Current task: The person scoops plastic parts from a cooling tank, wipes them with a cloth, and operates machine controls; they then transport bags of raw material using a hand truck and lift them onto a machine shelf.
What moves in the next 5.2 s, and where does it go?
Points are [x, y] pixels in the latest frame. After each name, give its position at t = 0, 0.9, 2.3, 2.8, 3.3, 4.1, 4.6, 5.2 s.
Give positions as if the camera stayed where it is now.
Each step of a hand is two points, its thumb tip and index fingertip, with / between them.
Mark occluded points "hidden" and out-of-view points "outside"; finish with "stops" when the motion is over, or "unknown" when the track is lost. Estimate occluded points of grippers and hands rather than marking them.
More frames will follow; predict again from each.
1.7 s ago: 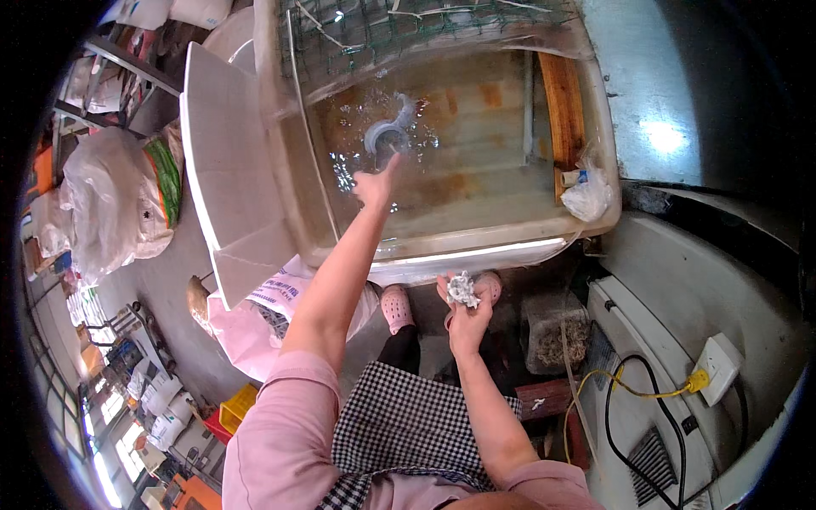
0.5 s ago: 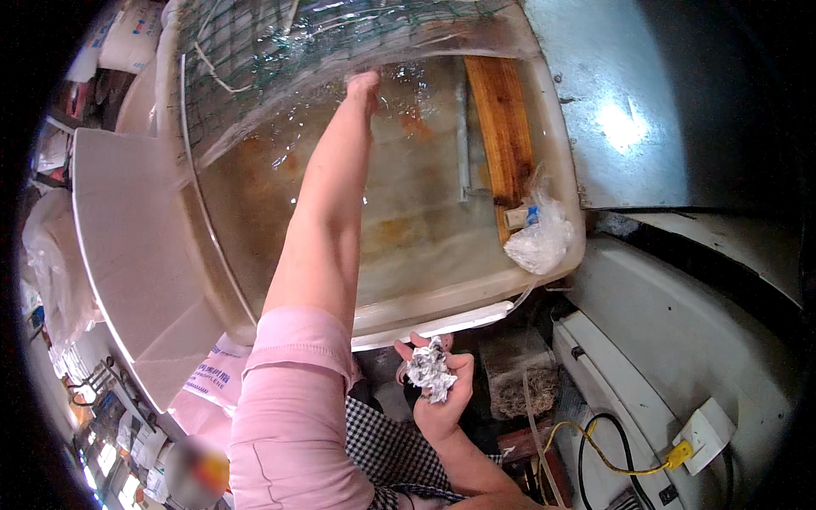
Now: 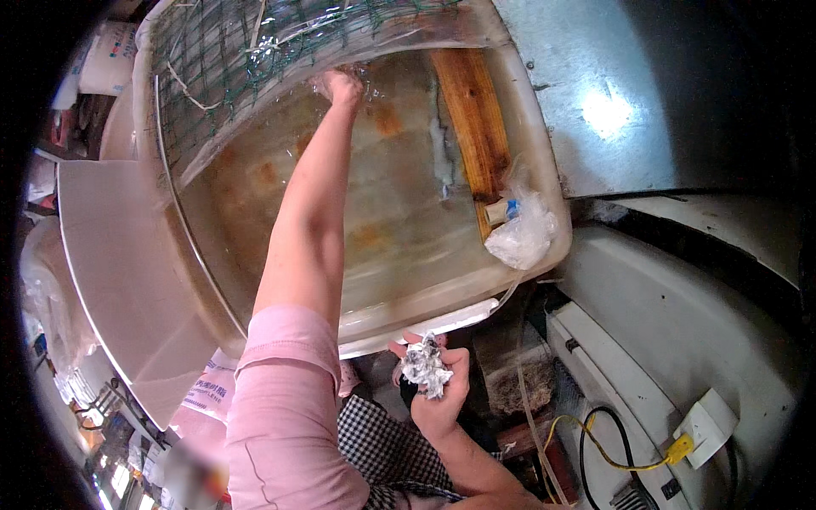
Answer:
gray plastic ring part with handle: [349, 76] [360, 84] [301, 262] [143, 466] hidden hidden hidden hidden
crumpled white patterned cloth: [425, 366] [403, 363] [421, 367] [420, 446] outside hidden hidden hidden
left hand: [349, 60]/[336, 53] [360, 107]/[351, 89] [310, 264]/[300, 239] [258, 405]/[228, 375] unknown
right hand: [414, 365]/[432, 359] [400, 363]/[409, 356] [416, 372]/[434, 357] [401, 442]/[433, 441] outside unknown

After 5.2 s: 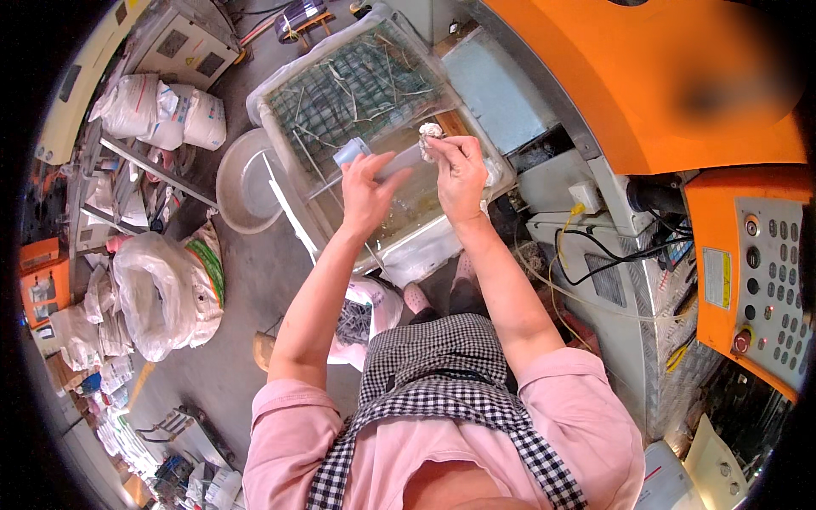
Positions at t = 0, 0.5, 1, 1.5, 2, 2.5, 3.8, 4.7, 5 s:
gray plastic ring part with handle: [389, 162] [393, 181] [422, 165] [440, 153] [483, 176] [403, 180] [377, 150] hidden hidden
crumpled white patterned cloth: [430, 138] [482, 134] [477, 148] [495, 157] [572, 210] [672, 289] hidden hidden hidden
long metal rod: [329, 187] [329, 187] [329, 187] [329, 187] [329, 187] [329, 187] [336, 202] [443, 193] [440, 175]
left hand: [408, 175]/[393, 158] [379, 177]/[383, 163] [429, 170]/[414, 154] [428, 160]/[432, 144] [461, 170]/[483, 162] [397, 187]/[383, 185] [364, 238]/[354, 239] [431, 246]/[421, 241] [420, 265]/[412, 261]
right hand: [432, 153]/[431, 141] [487, 140]/[491, 134] [486, 155]/[484, 146] [509, 163]/[501, 152] [586, 220]/[585, 211] [671, 291]/[675, 291] [430, 266]/[428, 255] [497, 268]/[499, 253] [484, 233]/[486, 222]

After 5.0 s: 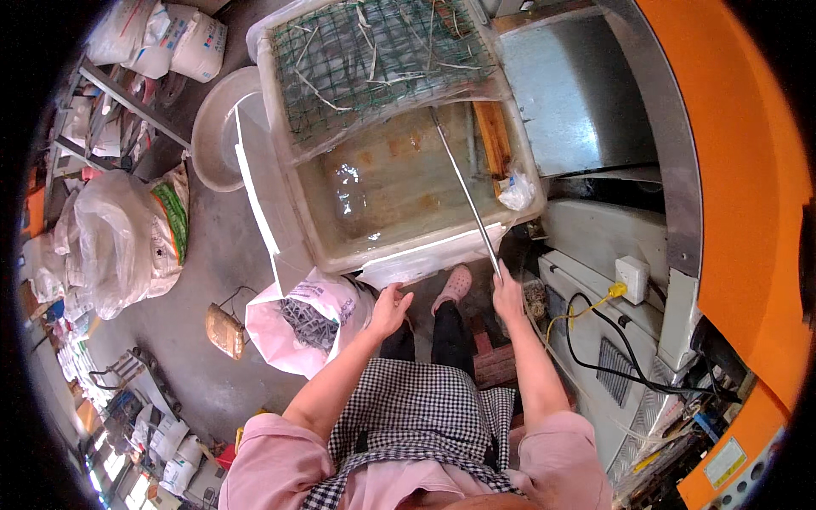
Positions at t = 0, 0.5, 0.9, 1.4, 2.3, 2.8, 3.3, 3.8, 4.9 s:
long metal rod: [467, 194] [475, 167] [478, 171] [478, 175] [454, 158] [467, 184] [445, 164] [441, 195] [408, 196]
left hand: [409, 297]/[400, 285] [395, 308]/[385, 298] [404, 316]/[394, 304] [395, 320]/[386, 310] [391, 304]/[382, 291] [393, 313]/[386, 302] unknown
right hand: [497, 277]/[503, 261] [503, 235]/[506, 221] [503, 237]/[505, 221] [515, 254]/[518, 240] [471, 196]/[474, 185] [476, 223]/[481, 213] [482, 221]/[487, 210] [501, 287]/[505, 269] [479, 258]/[484, 243]

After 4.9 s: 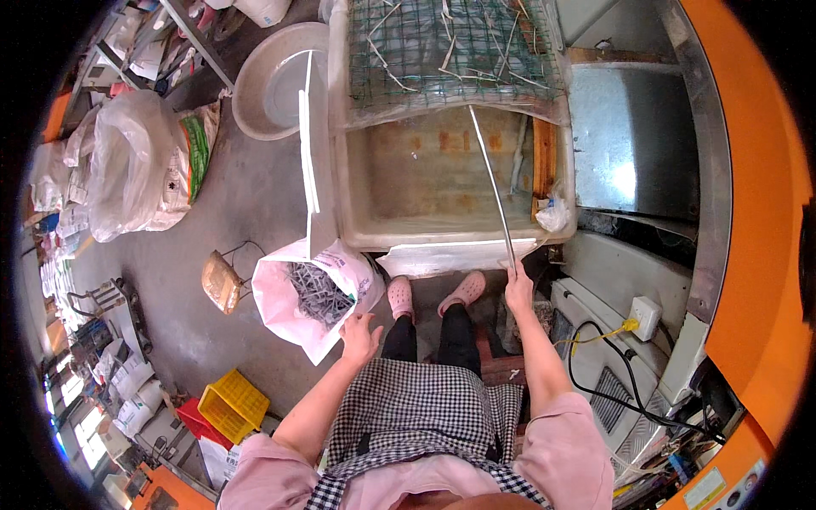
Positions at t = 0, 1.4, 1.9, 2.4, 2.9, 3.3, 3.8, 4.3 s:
long metal rod: [495, 189] [368, 146] stops
left hand: [380, 331]/[371, 315] [360, 297]/[341, 277] [110, 378]/[139, 344] outside/[653, 492] [325, 239]/[323, 221] [299, 270]/[294, 272] [294, 291]/[292, 295] [299, 289]/[297, 294]
right hand: [511, 267]/[517, 254] [382, 253]/[397, 230] [675, 496]/outside [667, 439]/[618, 458] [687, 447]/[712, 419] [720, 440]/[749, 428] unknown

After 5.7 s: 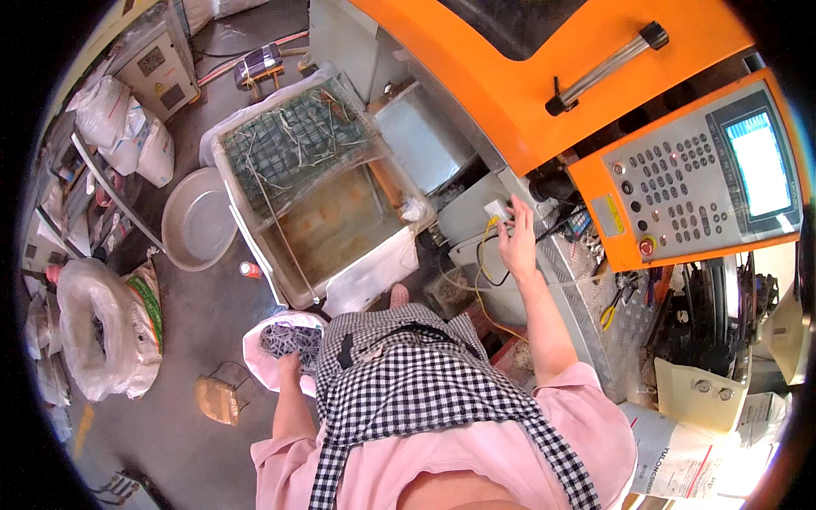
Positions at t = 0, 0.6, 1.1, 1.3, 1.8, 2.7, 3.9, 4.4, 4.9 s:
long metal rod: [277, 223] [277, 223] [277, 223] [277, 223] [270, 209] [396, 215] [503, 107] [509, 104] [480, 141]
orange sliding machine door with window: [535, 70] [535, 70] [467, 72] [482, 73] [520, 59] [478, 4] outside outside outside
left hand: [296, 351]/[297, 358] [298, 325]/[293, 323] [328, 318]/[318, 315] [325, 301]/[316, 297] [306, 287]/[304, 280] [293, 358]/[290, 349] [456, 180]/[455, 171] [468, 176]/[460, 164] [462, 167]/[456, 157]
right hand: [503, 224]/[516, 195] [542, 112]/[561, 99] [596, 91]/[597, 98] [618, 89]/[615, 89] [630, 88]/[636, 88] [492, 22]/[510, 24] [475, 17]/[495, 13] stops

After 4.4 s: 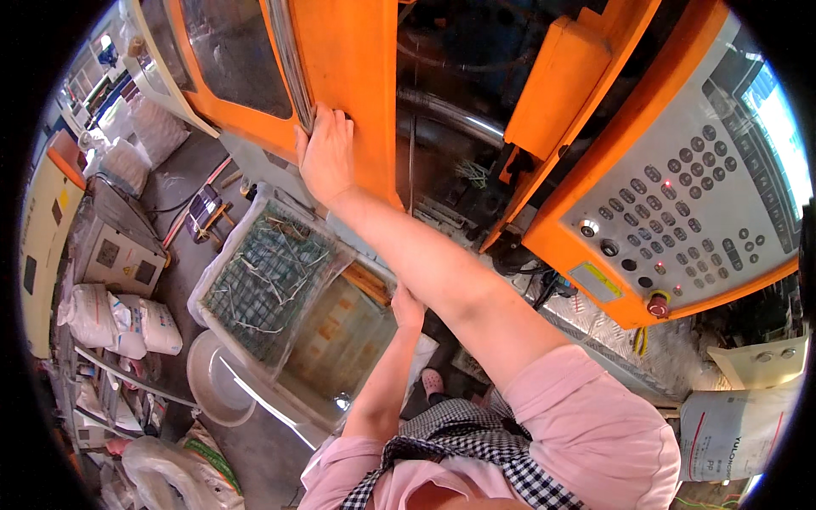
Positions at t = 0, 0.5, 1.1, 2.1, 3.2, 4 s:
long metal rod: [411, 191] [390, 282] [369, 380] [334, 462] [302, 402] [314, 403]
orange sliding machine door with window: [287, 89] [272, 86] [264, 54] [418, 153] [391, 242] [391, 242]
left hand: [418, 282]/[405, 270] [403, 285]/[392, 274] [343, 488]/[338, 485] outside [365, 441]/[366, 446] [366, 436]/[368, 441]
right hand: [294, 132]/[311, 108] [290, 134]/[307, 109] [307, 131]/[321, 115] [438, 156]/[471, 148] [342, 363]/[336, 351] [308, 366]/[309, 361]

